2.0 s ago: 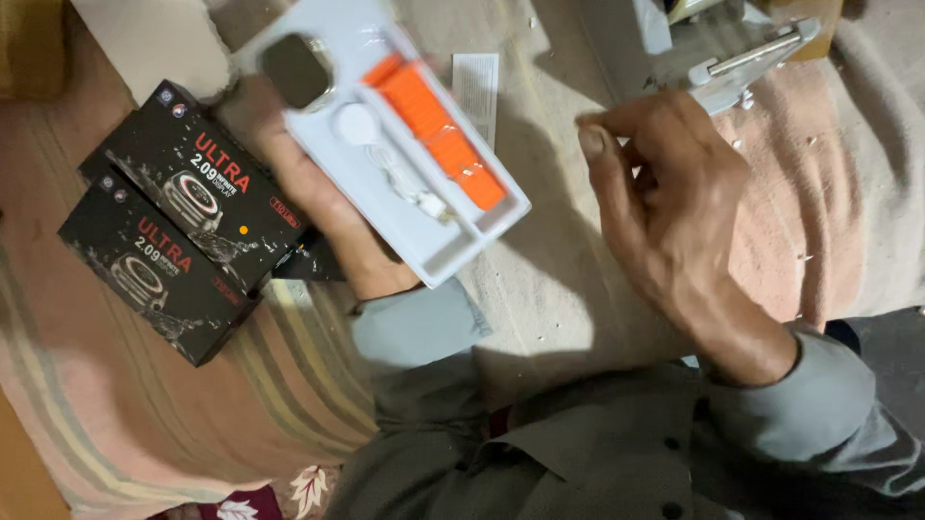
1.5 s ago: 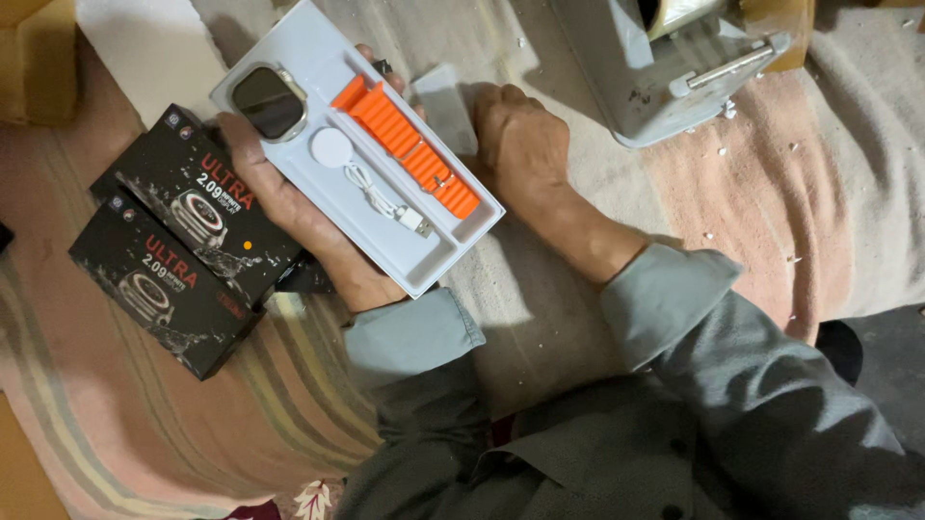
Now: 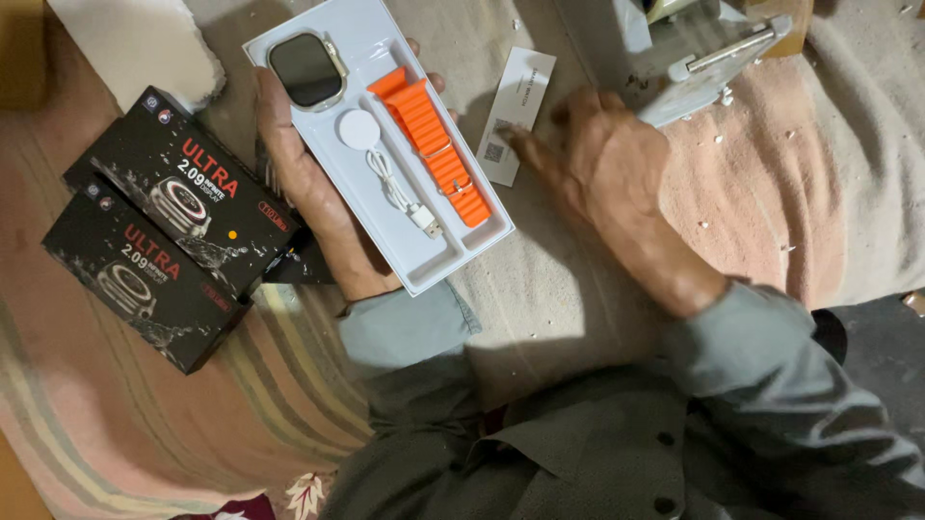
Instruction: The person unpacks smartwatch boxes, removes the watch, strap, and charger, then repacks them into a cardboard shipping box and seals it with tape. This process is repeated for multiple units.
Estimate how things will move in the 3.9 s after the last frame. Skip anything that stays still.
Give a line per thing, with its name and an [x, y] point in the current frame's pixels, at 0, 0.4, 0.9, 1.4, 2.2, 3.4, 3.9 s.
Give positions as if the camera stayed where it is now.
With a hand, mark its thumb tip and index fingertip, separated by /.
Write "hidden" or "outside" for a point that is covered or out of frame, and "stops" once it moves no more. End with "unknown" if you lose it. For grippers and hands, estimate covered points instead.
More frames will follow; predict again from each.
white tray with smartwatch, orange strap and charger: [379, 142] [390, 137] [475, 158] [482, 149] [638, 141] hidden hidden
white instruction leaflet: [516, 116] [559, 94] [537, 158] [490, 181] [593, 189] hidden hidden
black ULTRA smartwatch box: hidden hidden [344, 153] [344, 153] [363, 141] [662, 207] [653, 201]
left hand: [253, 82]/[341, 34] [266, 72]/[356, 24] [384, 71]/[473, 49] [385, 59]/[505, 55] [425, 86]/[318, 47] [596, 312]/[690, 155] [591, 268]/[528, 142]
right hand: [519, 136]/[567, 124] [578, 116]/[586, 113] [592, 145]/[583, 146] [546, 172]/[555, 168] [656, 218]/[644, 184] [635, 262]/[607, 212] [644, 228]/[613, 202]

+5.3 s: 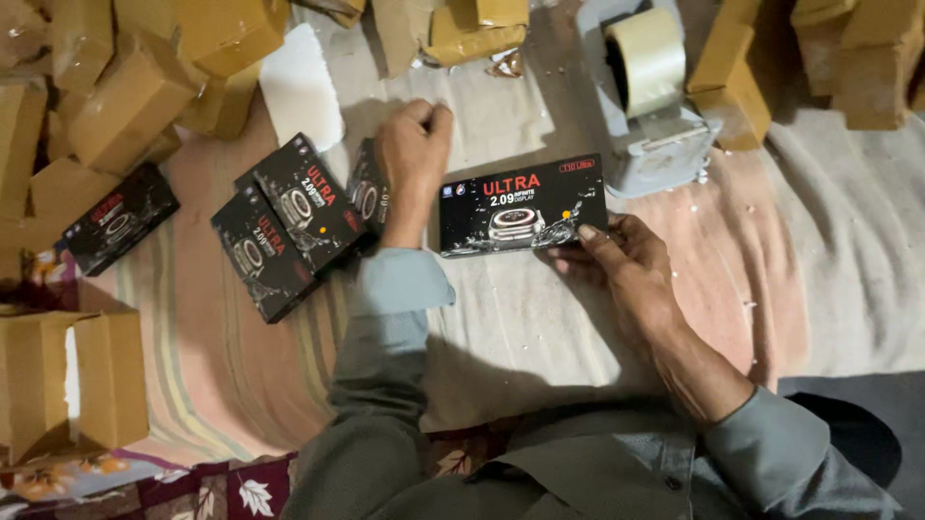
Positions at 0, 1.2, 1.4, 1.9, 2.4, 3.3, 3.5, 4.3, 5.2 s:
black ULTRA smartwatch box: [523, 207] [498, 159] [498, 159] [523, 178] [539, 190] [527, 205] [495, 203] [724, 264] [796, 328]
brown cardboard shipping box: hidden [519, 210] [559, 215] [585, 204] [460, 243] [485, 287] [466, 271] [530, 288] [548, 273]
left hand: [442, 103]/[433, 128] [511, 289]/[433, 221] [537, 308]/[478, 209] [581, 158]/[581, 134] [390, 241]/[410, 215] [418, 312]/[425, 259] [408, 302]/[408, 247] [502, 253]/[509, 220] [532, 235]/[543, 210]
right hand: [590, 228]/[584, 222] [565, 210]/[642, 127] [635, 158]/[637, 152] [678, 147]/[645, 173] [548, 191]/[546, 228] [540, 228]/[557, 168] [532, 230]/[552, 161] [801, 298]/[843, 276] [785, 274]/[769, 250]

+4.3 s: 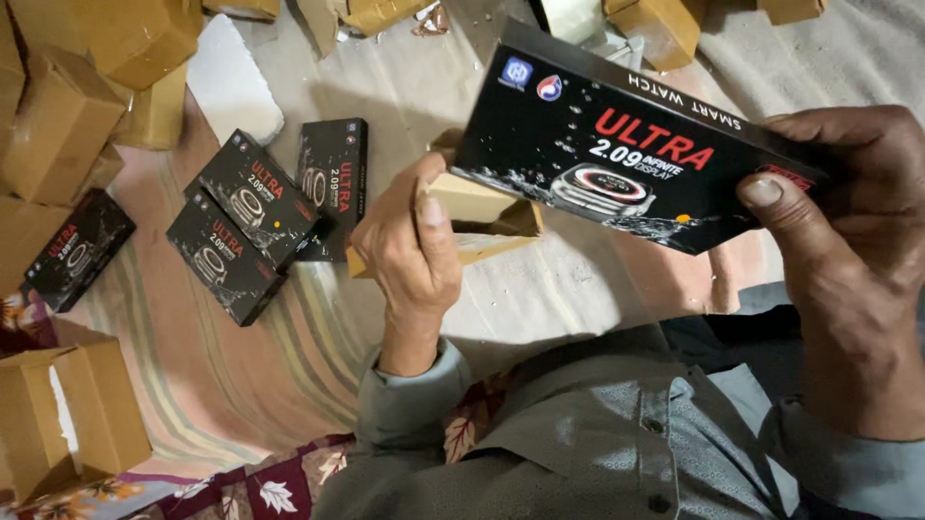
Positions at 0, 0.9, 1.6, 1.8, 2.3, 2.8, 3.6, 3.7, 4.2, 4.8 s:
black ULTRA smartwatch box: [636, 147] [740, 216] [627, 271] [591, 257] [723, 93] [587, 142] [461, 112] [458, 104] hidden hidden
brown cardboard shipping box: [470, 224] [487, 205] [501, 141] [495, 135] [504, 159] [508, 176] [481, 136] [477, 128] [468, 138] [453, 139]
left hand: [429, 189]/[440, 156] [458, 165]/[473, 139] [442, 62]/[475, 48] [409, 58]/[445, 48] [470, 81]/[503, 65] [502, 107]/[518, 81] [403, 102]/[430, 82] [403, 98]/[424, 87] [401, 93]/[411, 66] [530, 190]/[400, 120]
right hand: [751, 188]/[794, 157] [742, 171]/[725, 149] [605, 194]/[580, 159] [589, 196]/[561, 158] [641, 164]/[638, 101] [541, 81]/outside [516, 134]/[517, 84] [511, 120]/[517, 81] [521, 89]/[509, 62] [510, 160]/[473, 115]

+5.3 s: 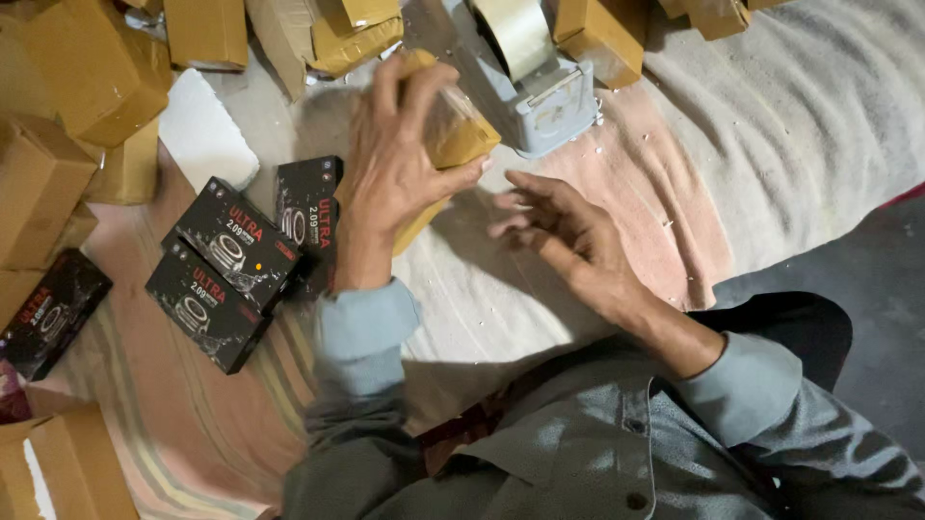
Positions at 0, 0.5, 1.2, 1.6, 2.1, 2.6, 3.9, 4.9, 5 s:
brown cardboard shipping box: [426, 144] [414, 190] [409, 194] [409, 193] [414, 189] [409, 190] [413, 231] [422, 179] [433, 183]
strip of clear tape: hidden [564, 81] [560, 113] [566, 120] [561, 120] [560, 136] [480, 230] [424, 154] [422, 153]
left hand: [483, 180]/[447, 81] [543, 142]/[479, 104] [540, 141]/[477, 110] [536, 149]/[474, 118] [536, 147]/[475, 114] [534, 155]/[478, 115] [501, 287]/[456, 175] [435, 185]/[362, 146] [446, 191]/[379, 162]
right hand: [524, 231]/[515, 172] [580, 61]/[592, 62] [589, 114]/[598, 125] [574, 128]/[587, 143] [567, 143]/[575, 145] [551, 150]/[562, 156] [489, 223]/[517, 206] [468, 165]/[460, 115] [450, 174]/[449, 123]

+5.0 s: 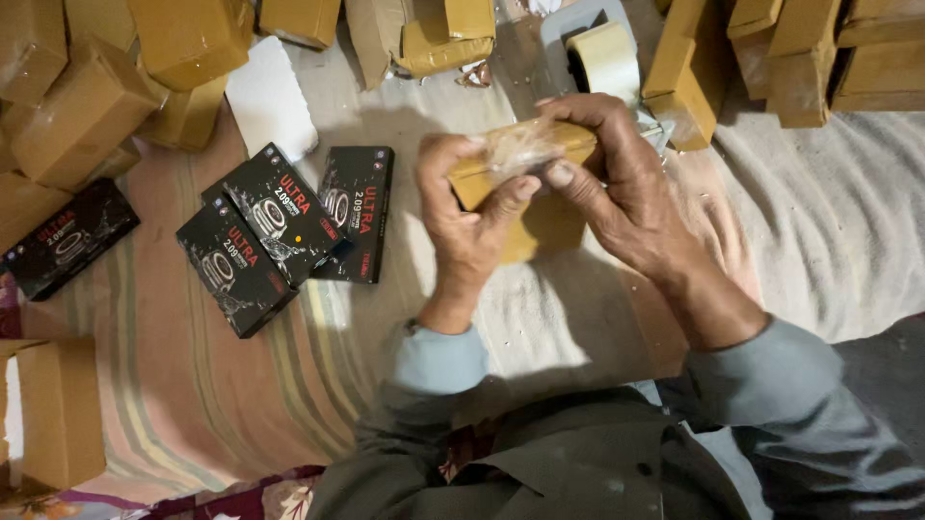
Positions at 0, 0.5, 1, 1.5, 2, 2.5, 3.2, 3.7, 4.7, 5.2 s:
brown cardboard shipping box: [520, 181] [538, 191] [593, 181] [454, 214] [476, 194] [479, 188] [484, 195] [476, 190] [474, 211] [488, 215]
strip of clear tape: [517, 147] [522, 186] hidden hidden hidden hidden hidden hidden hidden hidden
left hand: [530, 191]/[468, 147] [516, 207]/[492, 187] [593, 190]/[582, 124] [384, 206]/[372, 207] [449, 180]/[421, 160] [458, 162]/[428, 157] [465, 171]/[449, 157] [500, 247]/[465, 142] [440, 193]/[415, 180] [455, 202]/[448, 176]
right hand: [544, 174]/[551, 123] [555, 162]/[579, 150] [637, 155]/[599, 145] [552, 161]/[544, 179] [472, 194]/[539, 125] [486, 151]/[529, 124] [498, 153]/[524, 135] [466, 239]/[479, 153] [501, 196]/[526, 153] [507, 174]/[510, 153]

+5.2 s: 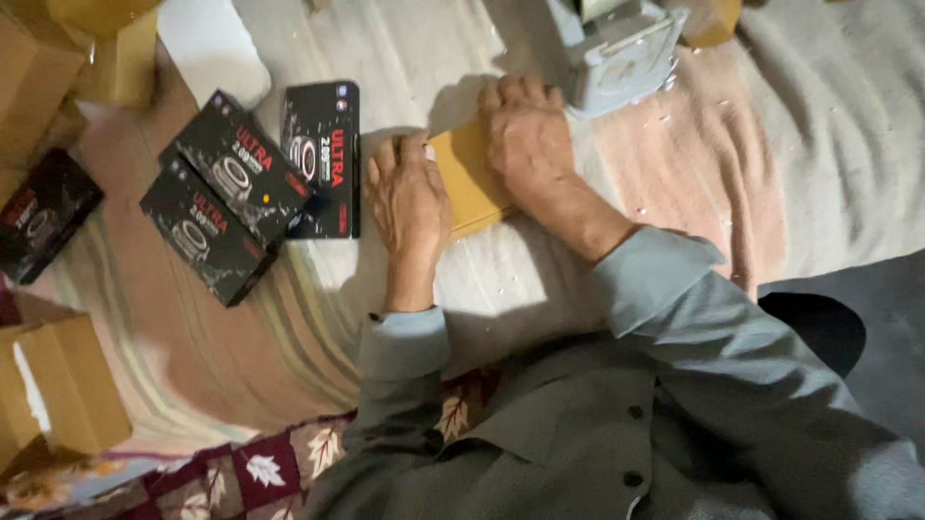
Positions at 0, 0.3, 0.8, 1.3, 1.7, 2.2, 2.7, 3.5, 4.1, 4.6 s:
brown cardboard shipping box: [470, 176] [467, 177] [458, 121] [460, 132] [472, 171] [471, 172] [464, 171] [445, 189] [624, 245] hidden
left hand: [433, 164]/[424, 136] [488, 240]/[401, 169] [440, 190]/[390, 145] [444, 132]/[395, 97] [411, 139]/[398, 139] [428, 134]/[404, 133] [457, 153]/[421, 145] [416, 169]/[344, 160] [355, 217]/[403, 167] [423, 177]/[440, 184]
right hand: [487, 130]/[490, 105] [488, 221]/[516, 127] [539, 152]/[539, 96] [492, 113]/[524, 58] [534, 106]/[549, 81] [501, 124]/[534, 111] [469, 142]/[507, 118] [463, 155]/[495, 119] [748, 264]/[779, 202] unknown

